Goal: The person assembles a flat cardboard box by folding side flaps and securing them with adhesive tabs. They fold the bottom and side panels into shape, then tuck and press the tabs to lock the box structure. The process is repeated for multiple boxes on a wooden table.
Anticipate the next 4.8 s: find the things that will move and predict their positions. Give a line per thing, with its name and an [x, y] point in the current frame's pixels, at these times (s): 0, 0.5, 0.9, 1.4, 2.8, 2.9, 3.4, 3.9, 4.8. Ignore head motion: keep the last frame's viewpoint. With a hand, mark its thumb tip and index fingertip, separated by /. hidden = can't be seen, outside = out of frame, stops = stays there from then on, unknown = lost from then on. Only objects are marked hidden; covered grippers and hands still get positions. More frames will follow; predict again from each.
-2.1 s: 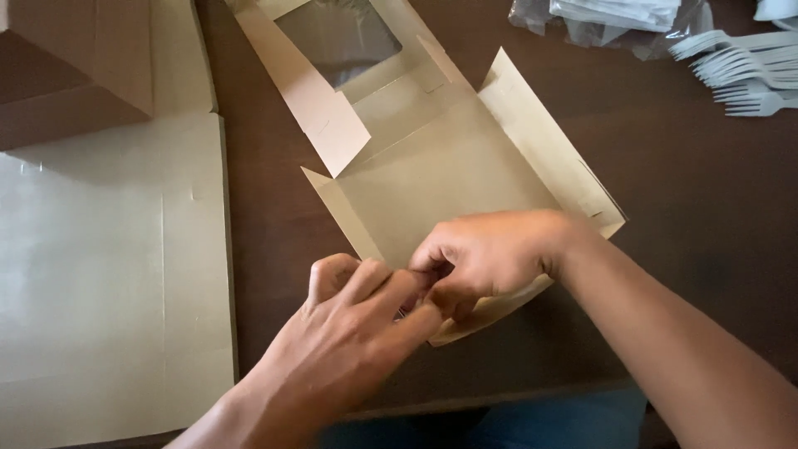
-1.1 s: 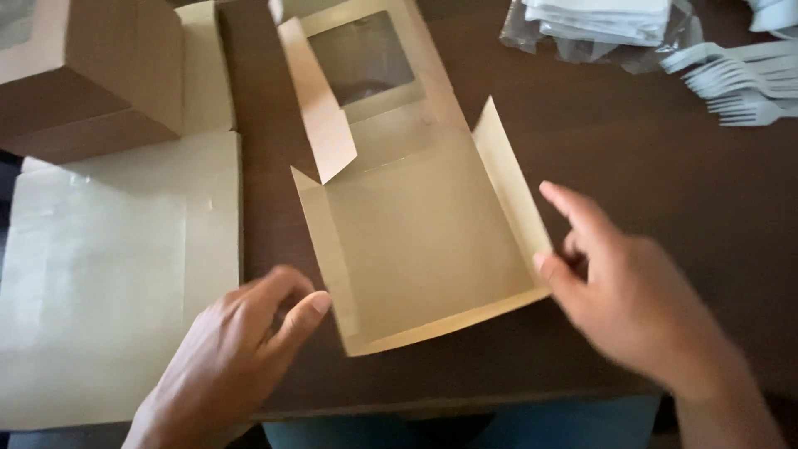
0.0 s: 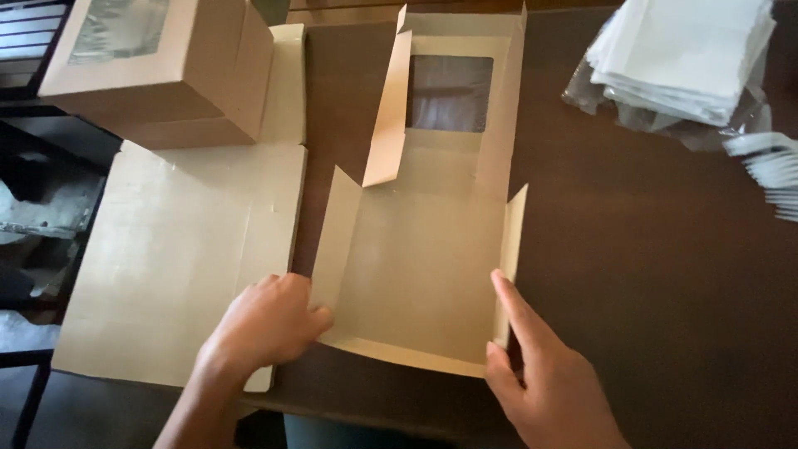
partly folded cardboard box with window lid: [434, 206] [430, 201] [429, 197] [430, 196] [445, 192] [447, 191] [449, 190] [446, 190] [452, 206]
left hand: [312, 316]/[292, 324] [315, 307]/[290, 324] [315, 312]/[294, 330] [332, 316]/[315, 334] [370, 299]/[359, 333] [375, 300]/[362, 332] [373, 305]/[364, 332] [384, 337]/[372, 332] [339, 326]/[336, 279]
right hand: [496, 355]/[500, 277] [503, 343]/[504, 269] [498, 335]/[501, 265] [523, 323]/[519, 256] [572, 296]/[612, 316] [572, 297]/[612, 313] [573, 294]/[605, 296] [585, 302]/[602, 288] [635, 349]/[605, 283]

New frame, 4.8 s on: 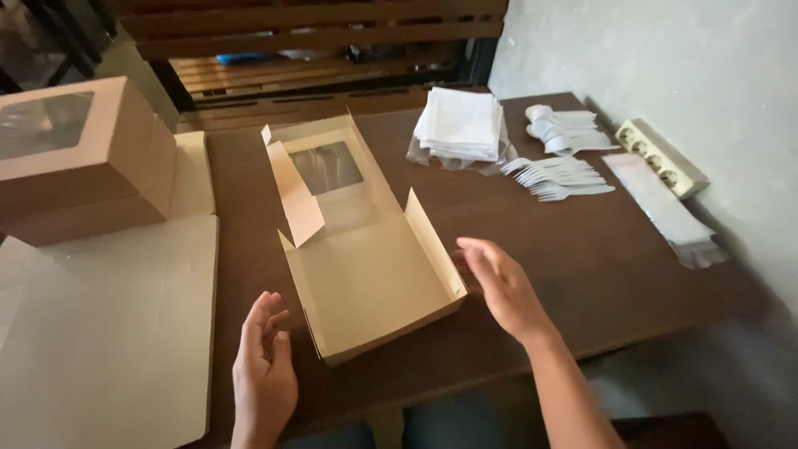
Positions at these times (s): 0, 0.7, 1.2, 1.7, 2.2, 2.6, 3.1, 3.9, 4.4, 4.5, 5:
partly folded cardboard box with window lid: [353, 234] [353, 234] [353, 234] [349, 233] [347, 232] [343, 223] [345, 215] [350, 231] [358, 232] [360, 230] [366, 236]
left hand: [278, 339]/[270, 297] [283, 338]/[284, 314] [267, 204]/[240, 208] [310, 184]/[279, 197] [293, 185]/[286, 201] [268, 184]/[271, 188] [284, 194]/[290, 183] [296, 242]/[306, 225] [306, 245]/[301, 217] [304, 245]/[298, 219] [303, 243]/[305, 221]
right hand: [472, 250]/[457, 240] [486, 294]/[475, 286] [488, 281]/[477, 274] [443, 277]/[445, 240] [445, 294]/[421, 267] [443, 286]/[434, 254] [444, 282]/[443, 245] [433, 288]/[433, 250] [407, 227]/[441, 175] [389, 211]/[429, 165] [418, 200]/[423, 201]

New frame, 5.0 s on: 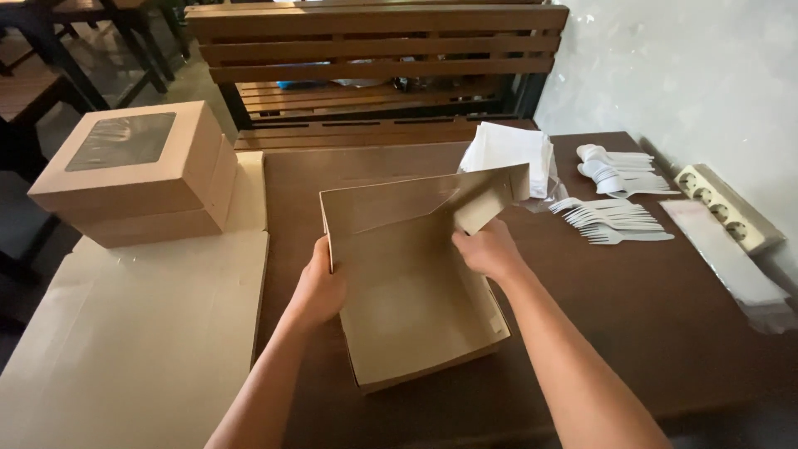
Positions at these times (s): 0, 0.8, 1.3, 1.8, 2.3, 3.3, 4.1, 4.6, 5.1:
partly folded cardboard box with window lid: [405, 264] [408, 276] [401, 279] [408, 251] [411, 242] [405, 253] [414, 286] [405, 288] [389, 260]
left hand: [347, 269]/[350, 246] [347, 259]/[355, 263] [342, 260]/[338, 247] [353, 262]/[354, 255] [360, 264]/[361, 255] [349, 265]/[360, 260] [332, 292]/[339, 303] [335, 315]/[325, 261] [320, 249]/[336, 266]
right hand: [461, 233]/[465, 234] [455, 254]/[469, 245] [428, 254]/[422, 249] [406, 183]/[401, 168] [365, 263]/[366, 251] [348, 292]/[351, 289] [362, 291]/[362, 292] [357, 290]/[359, 293] [344, 294]/[340, 292]

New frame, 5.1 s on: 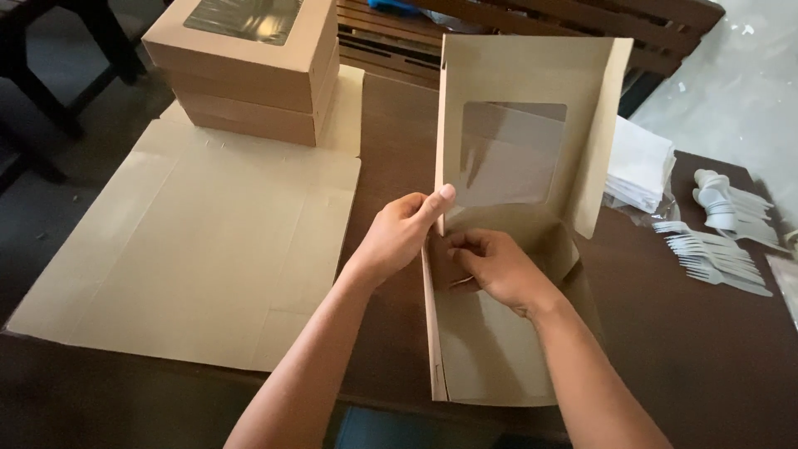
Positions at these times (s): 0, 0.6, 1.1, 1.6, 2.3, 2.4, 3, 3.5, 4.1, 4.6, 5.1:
left hand: [448, 197]/[444, 219] [477, 199]/[461, 221] [467, 206]/[459, 231] [471, 191]/[463, 217] [408, 256]/[408, 272] [403, 260]/[408, 274] [403, 257]/[406, 281] [413, 262]/[403, 278] [410, 263]/[402, 282] [413, 267]/[408, 286] [417, 265]/[410, 283]
right hand: [452, 251]/[441, 247] [444, 257]/[429, 252] [442, 261]/[423, 258] [446, 259]/[433, 260] [425, 257]/[429, 248] [423, 256]/[428, 249] [426, 255]/[425, 257] [432, 261]/[428, 271] [438, 261]/[429, 271] [434, 256]/[430, 266] [425, 260]/[426, 265]

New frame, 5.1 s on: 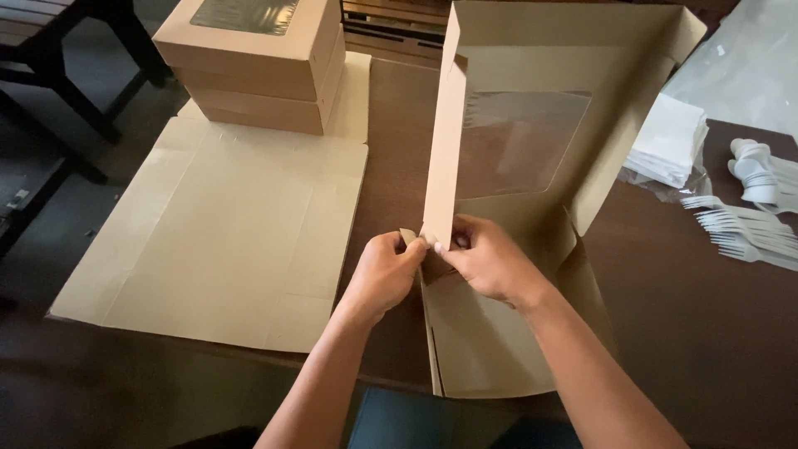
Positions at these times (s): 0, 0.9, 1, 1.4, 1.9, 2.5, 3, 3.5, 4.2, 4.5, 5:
partly folded cardboard box with window lid: [514, 212] [514, 209] [514, 209] [514, 208] [516, 209] [515, 213] [511, 210] [512, 216] [508, 217] [503, 220] [495, 219]
left hand: [422, 247]/[417, 265] [422, 245]/[421, 261] [423, 246]/[423, 264] [423, 243]/[426, 260] [423, 243]/[426, 255] [408, 235]/[413, 256] [416, 234]/[423, 255] [422, 234]/[416, 245] [430, 242]/[421, 241] [416, 244]/[404, 255] [407, 258]/[404, 258]
right hand: [427, 240]/[429, 245] [431, 243]/[434, 232] [431, 245]/[434, 230] [430, 242]/[432, 230] [432, 244]/[437, 239] [421, 244]/[432, 246] [425, 242]/[415, 244] [433, 246]/[427, 254] [426, 252]/[419, 249] [426, 247]/[418, 252] [470, 267]/[474, 278]

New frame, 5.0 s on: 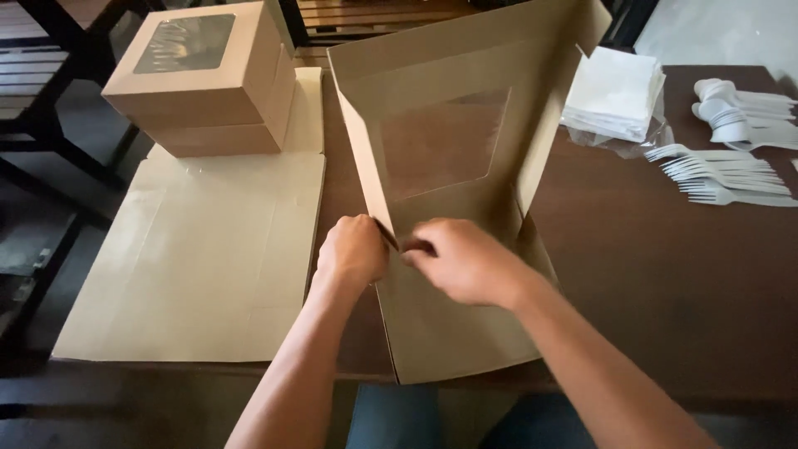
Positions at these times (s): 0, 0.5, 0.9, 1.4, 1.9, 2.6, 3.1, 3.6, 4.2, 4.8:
left hand: [368, 258]/[368, 258] [366, 240]/[363, 243] [378, 219]/[363, 221] [525, 238]/[504, 196] [528, 207]/[513, 231] [539, 223]/[501, 240] [524, 234]/[509, 245] [521, 221]/[506, 216] [515, 218]/[509, 221] [517, 215]/[506, 215]
right hand: [412, 257]/[423, 266] [556, 236]/[552, 220] [526, 236]/[532, 218] [515, 242]/[520, 225] [515, 246]/[516, 229] [529, 246]/[524, 219] [530, 235]/[525, 215] [535, 237]/[526, 213] [530, 239]/[525, 214] [525, 242]/[522, 216]

